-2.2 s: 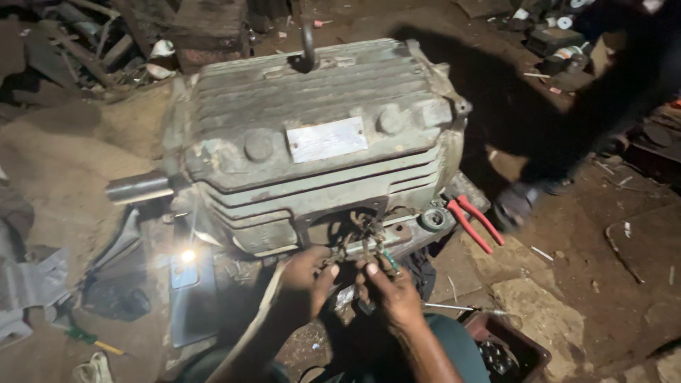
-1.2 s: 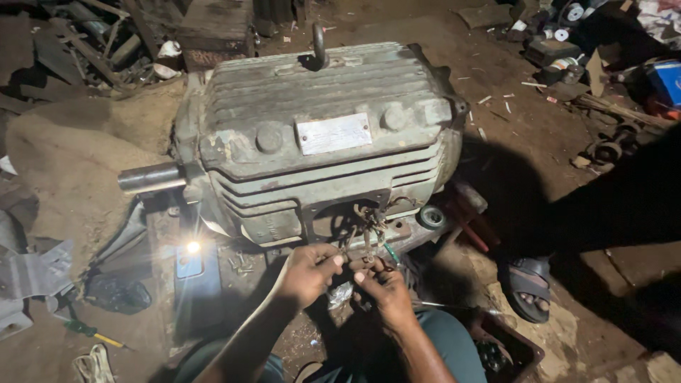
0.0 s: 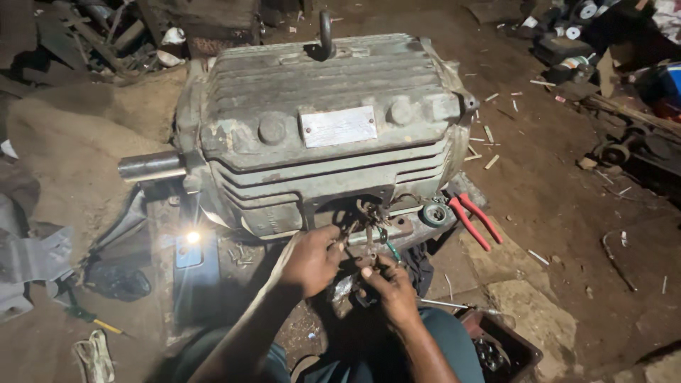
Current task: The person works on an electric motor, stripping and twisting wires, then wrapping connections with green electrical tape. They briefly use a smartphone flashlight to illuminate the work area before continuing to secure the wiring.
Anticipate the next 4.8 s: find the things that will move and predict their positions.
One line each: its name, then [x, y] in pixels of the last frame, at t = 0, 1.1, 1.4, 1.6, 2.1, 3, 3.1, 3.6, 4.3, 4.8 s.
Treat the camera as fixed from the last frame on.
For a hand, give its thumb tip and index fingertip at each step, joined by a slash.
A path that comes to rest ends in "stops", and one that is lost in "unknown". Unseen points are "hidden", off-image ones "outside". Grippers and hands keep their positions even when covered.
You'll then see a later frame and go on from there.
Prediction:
bundle of motor lead wires: [372, 234] [381, 225] [380, 223] [378, 225] [389, 221] [384, 225] [382, 229] stops
left hand: [342, 245]/[341, 243] [363, 225]/[360, 223] [363, 226]/[358, 222] [361, 228]/[352, 202] [366, 223]/[362, 203] [360, 229]/[357, 206] [361, 232]/[358, 207] [347, 242]/[343, 217] [370, 226]/[360, 229] [367, 235]/[364, 230]
right hand: [364, 269]/[358, 264] [351, 277]/[345, 278] [351, 278]/[344, 275] [356, 280]/[347, 276] [361, 276]/[354, 272] [360, 277]/[351, 271] [361, 273]/[354, 271] [371, 251]/[363, 254] [369, 255]/[361, 252] [371, 258]/[363, 252]

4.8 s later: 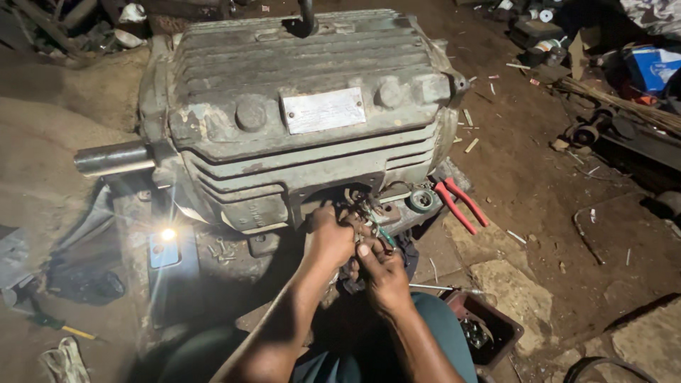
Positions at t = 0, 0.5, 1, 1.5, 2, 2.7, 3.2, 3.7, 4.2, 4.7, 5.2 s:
bundle of motor lead wires: [365, 215] [363, 214] [365, 207] [359, 205] [376, 186] [362, 213] stops
left hand: [355, 225]/[352, 219] [358, 228]/[349, 215] [352, 238]/[348, 232] [351, 237]/[347, 222] [352, 191]/[347, 201] [355, 228]/[343, 238] [357, 211]/[358, 210] [355, 219]/[349, 211] [349, 220]/[353, 209] [357, 222]/[363, 212] [357, 212]/[358, 201]
right hand: [360, 248]/[352, 243] [368, 250]/[368, 237] [382, 235]/[378, 223] [332, 246]/[341, 229] [362, 236]/[361, 237] [362, 241]/[357, 240] [358, 248]/[356, 253] [360, 258]/[354, 250] [344, 251]/[340, 250] [344, 251]/[343, 245] [348, 251]/[347, 250]

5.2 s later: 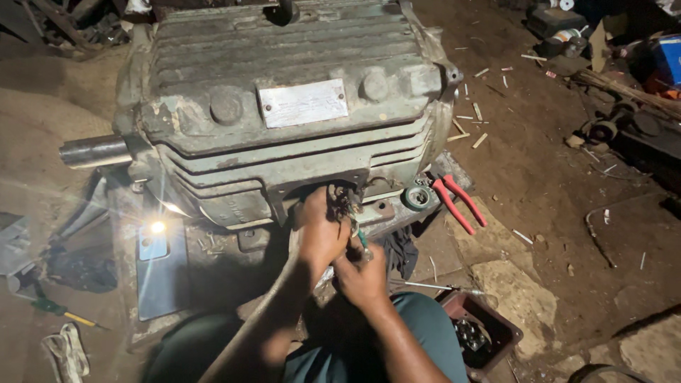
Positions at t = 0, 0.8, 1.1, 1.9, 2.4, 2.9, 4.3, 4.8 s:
bundle of motor lead wires: [348, 209] [346, 211] [345, 213] [349, 209] [353, 212] [364, 214] hidden [354, 205]
left hand: [344, 210]/[345, 198] [333, 223]/[327, 221] [342, 209]/[335, 211] [336, 257]/[325, 234] [350, 277]/[336, 247] [361, 251]/[355, 182] [406, 204]/[418, 118] [326, 253]/[296, 224]
right hand: [334, 249]/[334, 248] [345, 246]/[338, 252] [345, 245]/[338, 250] [392, 225]/[392, 225] [383, 226]/[387, 217] [358, 255]/[360, 247] [346, 264]/[350, 267] [344, 264]/[348, 266]

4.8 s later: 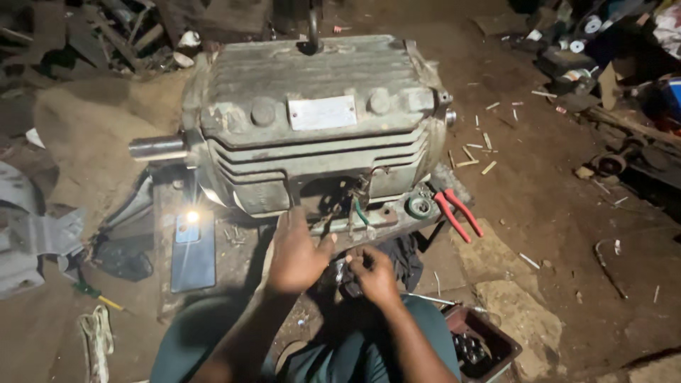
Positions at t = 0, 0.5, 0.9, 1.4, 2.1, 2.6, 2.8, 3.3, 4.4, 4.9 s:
bundle of motor lead wires: [359, 200] [359, 194] [373, 169] [377, 161] [379, 157] [375, 171] [373, 203] [362, 207] stops
left hand: [333, 239]/[310, 213] [355, 217]/[341, 202] [362, 190]/[343, 171] [368, 188]/[384, 115] [364, 184]/[381, 116] [354, 178]/[369, 123] [317, 179]/[340, 142] [352, 220]/[342, 230] [350, 226]/[347, 235] [338, 243]/[339, 246]
right hand: [350, 259]/[352, 261] [363, 236]/[383, 211] [378, 167]/[410, 139] [350, 222]/[363, 214] [340, 212]/[346, 198] [337, 222]/[351, 210] [349, 230]/[348, 231] [355, 236]/[352, 247] [351, 245]/[350, 249] [415, 211]/[425, 203]

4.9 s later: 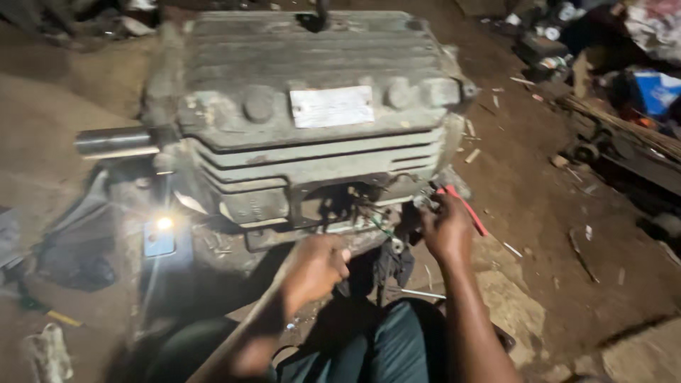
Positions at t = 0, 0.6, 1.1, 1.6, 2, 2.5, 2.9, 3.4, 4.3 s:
green electrical tape roll: [425, 200] [425, 200] [425, 200] [425, 200] [425, 200] [425, 200] [422, 213] [414, 225] [362, 245]
left hand: [342, 253]/[341, 256] [335, 257]/[332, 243] [352, 233]/[347, 237] [354, 215]/[353, 210] [355, 207]/[353, 209] [352, 231]/[347, 221] [351, 252]/[351, 245] [345, 241]/[346, 241] [354, 245]/[344, 235]
right hand: [422, 213]/[432, 203] [388, 250]/[389, 238] [383, 249]/[380, 238] [349, 237]/[343, 239] [350, 240]/[343, 241] [408, 223]/[414, 218] [416, 214]/[423, 213] [419, 242]/[423, 233] [370, 252]/[368, 250]

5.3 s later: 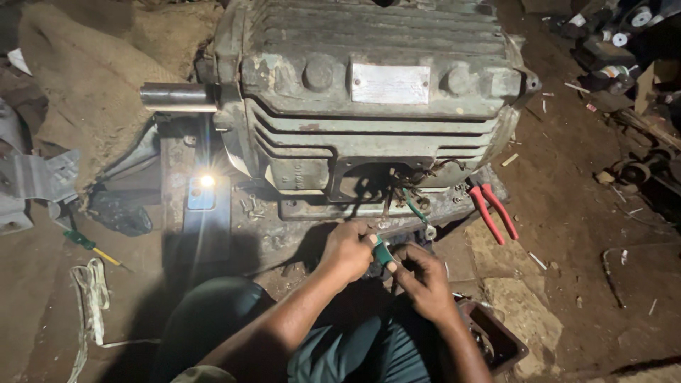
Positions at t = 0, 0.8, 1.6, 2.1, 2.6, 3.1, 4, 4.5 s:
green electrical tape roll: [382, 253] [382, 225] [384, 221] [396, 223] [364, 218] [370, 203] [381, 214] [393, 225]
left hand: [375, 236]/[375, 233] [375, 219]/[369, 215] [372, 217]/[370, 209] [374, 224]/[373, 221] [377, 227]/[380, 226] [377, 225]/[388, 218] [386, 225]/[387, 227] [384, 223]/[378, 215]
right hand: [393, 267]/[395, 265] [397, 235]/[398, 232] [404, 232]/[404, 219] [414, 238]/[413, 213] [378, 230]/[373, 199] [389, 242]/[378, 227] [393, 233]/[391, 206] [395, 245]/[397, 218]

